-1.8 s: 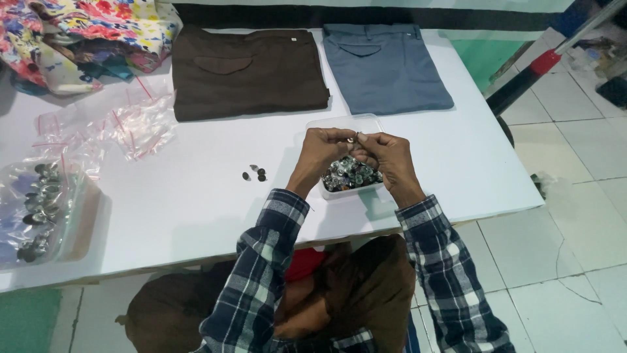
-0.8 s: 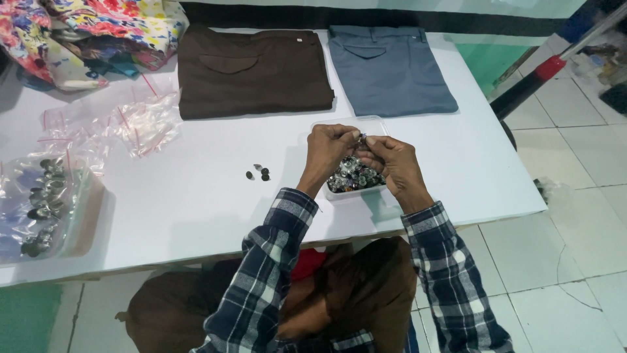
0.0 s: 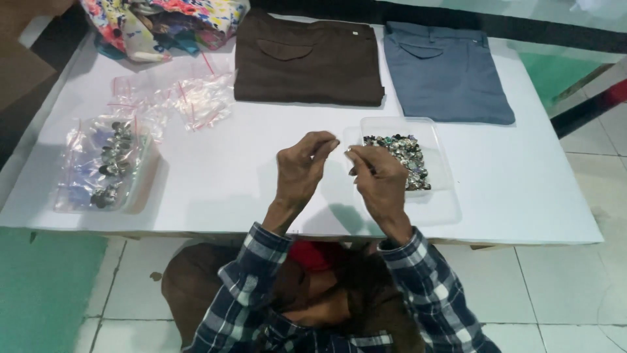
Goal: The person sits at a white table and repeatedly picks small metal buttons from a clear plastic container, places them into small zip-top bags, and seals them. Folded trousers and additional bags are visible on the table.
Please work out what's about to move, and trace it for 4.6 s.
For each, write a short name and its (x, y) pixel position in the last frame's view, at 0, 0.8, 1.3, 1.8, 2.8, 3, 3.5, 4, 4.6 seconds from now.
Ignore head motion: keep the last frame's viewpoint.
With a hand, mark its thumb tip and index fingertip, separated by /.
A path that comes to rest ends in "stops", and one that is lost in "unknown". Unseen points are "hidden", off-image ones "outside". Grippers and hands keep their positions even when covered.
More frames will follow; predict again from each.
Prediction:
dark round metal button: (338, 142) (297, 170) stops
dark round metal button: (349, 149) (304, 170) stops
dark round metal button: hidden hidden hidden hidden hidden hidden (409, 144) (361, 152) (305, 172)
left hand: (333, 143)/(335, 140) (296, 169)/(291, 161) (371, 158)/(384, 156) (381, 158)/(382, 162) (379, 156)/(381, 162) (374, 159)/(379, 164) (401, 151)/(404, 147) (349, 151)/(346, 138) (294, 176)/(295, 168)
right hand: (351, 154)/(350, 149) (307, 176)/(313, 166) (390, 167)/(378, 160) (404, 162)/(403, 155) (409, 164)/(403, 155) (410, 164)/(403, 153) (409, 156)/(407, 143) (366, 155)/(365, 148) (308, 174)/(309, 167)

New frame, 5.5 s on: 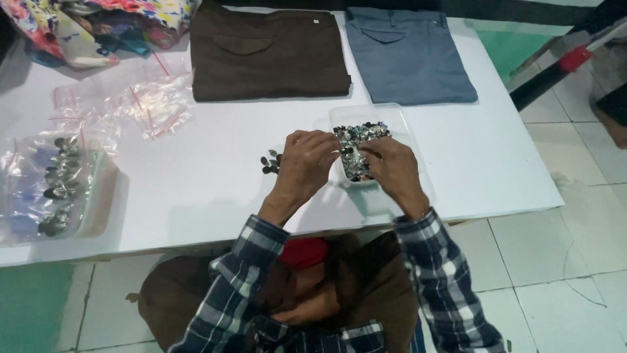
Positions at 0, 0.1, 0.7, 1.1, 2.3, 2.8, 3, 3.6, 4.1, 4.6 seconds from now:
left hand: (337, 155)/(342, 147) (348, 154)/(355, 148) (346, 147)/(360, 147) (346, 149)/(353, 148) (351, 143)/(360, 139) (344, 146)/(358, 139) stops
right hand: (364, 151)/(360, 146) (367, 158)/(359, 153) (376, 145)/(369, 144) (375, 161)/(376, 157) (370, 145)/(367, 133) (388, 144)/(380, 138) (383, 144)/(374, 141) (363, 138)/(366, 132) (382, 127)/(375, 120) (384, 131)/(378, 130)

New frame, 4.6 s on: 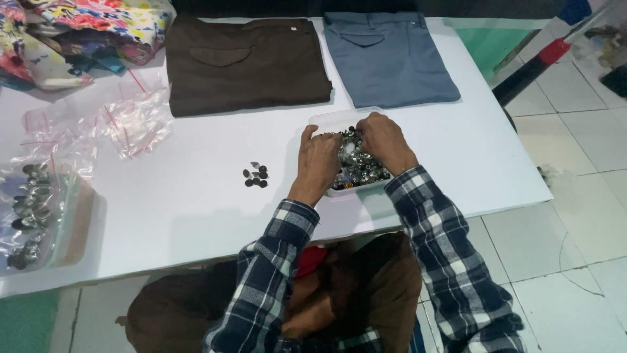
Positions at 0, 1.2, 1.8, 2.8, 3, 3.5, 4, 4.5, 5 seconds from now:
dark round metal button: hidden hidden hidden (348, 140) (348, 141) (355, 138) (360, 137) (361, 138) (301, 161)
left hand: (329, 153)/(338, 146) (332, 155)/(341, 146) (331, 151)/(339, 141) (340, 151)/(344, 144) (340, 149)/(344, 145) (341, 149)/(344, 149) (343, 149)/(345, 149) (346, 147)/(345, 149) (299, 166)/(298, 163)
right hand: (368, 136)/(362, 135) (367, 145)/(362, 143) (351, 141)/(348, 137) (346, 146)/(342, 141) (350, 149)/(344, 140) (362, 147)/(354, 137) (363, 140)/(360, 134) (360, 137)/(357, 138) (310, 163)/(302, 154)

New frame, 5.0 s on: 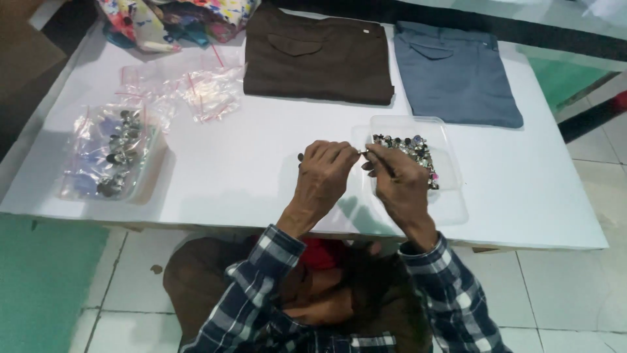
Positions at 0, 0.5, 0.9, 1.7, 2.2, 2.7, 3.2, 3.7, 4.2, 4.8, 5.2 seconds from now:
small clear zip-top bag: hidden hidden hidden hidden hidden hidden hidden hidden (215, 106) (214, 111) (244, 137)
dark round metal button: (363, 152) (307, 171) (308, 171) (308, 171) (308, 171) (308, 171) (308, 171) (308, 171) (308, 171) (308, 171) hidden
left hand: (358, 158)/(357, 154) (301, 175)/(300, 173) (298, 176)/(295, 164) (300, 174)/(294, 154) (238, 155)/(241, 140) (211, 126)/(207, 116) (210, 127)/(197, 113) (207, 131)/(191, 114) (212, 135)/(204, 114) (216, 124)/(205, 109) (225, 132)/(236, 134)
right hand: (372, 156)/(367, 146) (312, 176)/(309, 171) (313, 178)/(322, 160) (310, 175)/(322, 155) (260, 165)/(257, 153) (212, 120)/(221, 101) (228, 108)/(225, 107) (231, 118)/(228, 114) (229, 123)/(229, 120) (227, 108)/(227, 102) (255, 136)/(258, 136)

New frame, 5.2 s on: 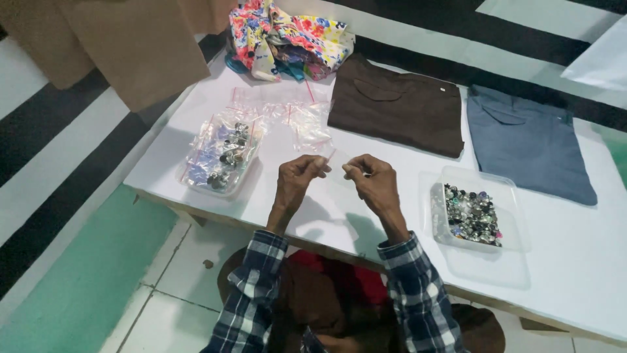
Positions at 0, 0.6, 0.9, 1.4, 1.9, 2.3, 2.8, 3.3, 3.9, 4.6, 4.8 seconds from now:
small clear zip-top bag: (336, 165) (385, 179) (384, 182) (379, 188) (380, 185) (379, 190) (378, 184) (380, 190) (372, 188) stops
left hand: (324, 158)/(329, 161) (374, 186)/(369, 186) (389, 194)/(386, 195) (377, 194)/(379, 189) (383, 195)/(382, 194) (379, 195)/(383, 192) (382, 192)/(380, 192) (379, 199)/(379, 202) (369, 190)/(368, 185) (370, 192)/(367, 191) (369, 192)/(368, 192)
right hand: (345, 166)/(346, 166) (392, 194)/(405, 175) (381, 202)/(380, 194) (380, 202)/(385, 179) (383, 202)/(386, 171) (388, 195)/(393, 172) (384, 197)/(383, 185) (384, 198)/(383, 192) (374, 201)/(378, 185) (373, 207)/(372, 179) (378, 199)/(375, 179)

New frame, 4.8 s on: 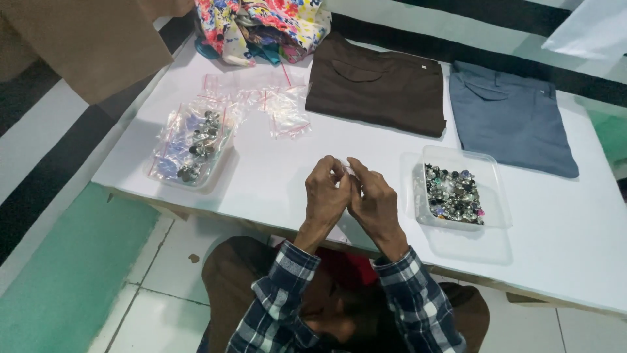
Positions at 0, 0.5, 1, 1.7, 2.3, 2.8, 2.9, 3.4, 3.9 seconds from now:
small clear zip-top bag: (347, 169) (347, 158) (363, 150) (355, 145) (366, 157) (359, 170) (356, 166) (344, 174) (343, 172)
left hand: (344, 175)/(343, 175) (354, 177)/(353, 175) (370, 174)/(354, 142) (344, 156)/(345, 153) (358, 176)/(380, 151) (351, 168)/(356, 166) (344, 165)/(348, 161) (334, 176)/(338, 166) (332, 176)/(339, 167)
right hand: (354, 182)/(349, 161) (366, 161)/(364, 155) (377, 162)/(370, 153) (364, 162)/(367, 145) (372, 168)/(369, 166) (371, 171)/(365, 163) (369, 171)/(367, 152) (364, 190)/(364, 179) (365, 191)/(362, 181)

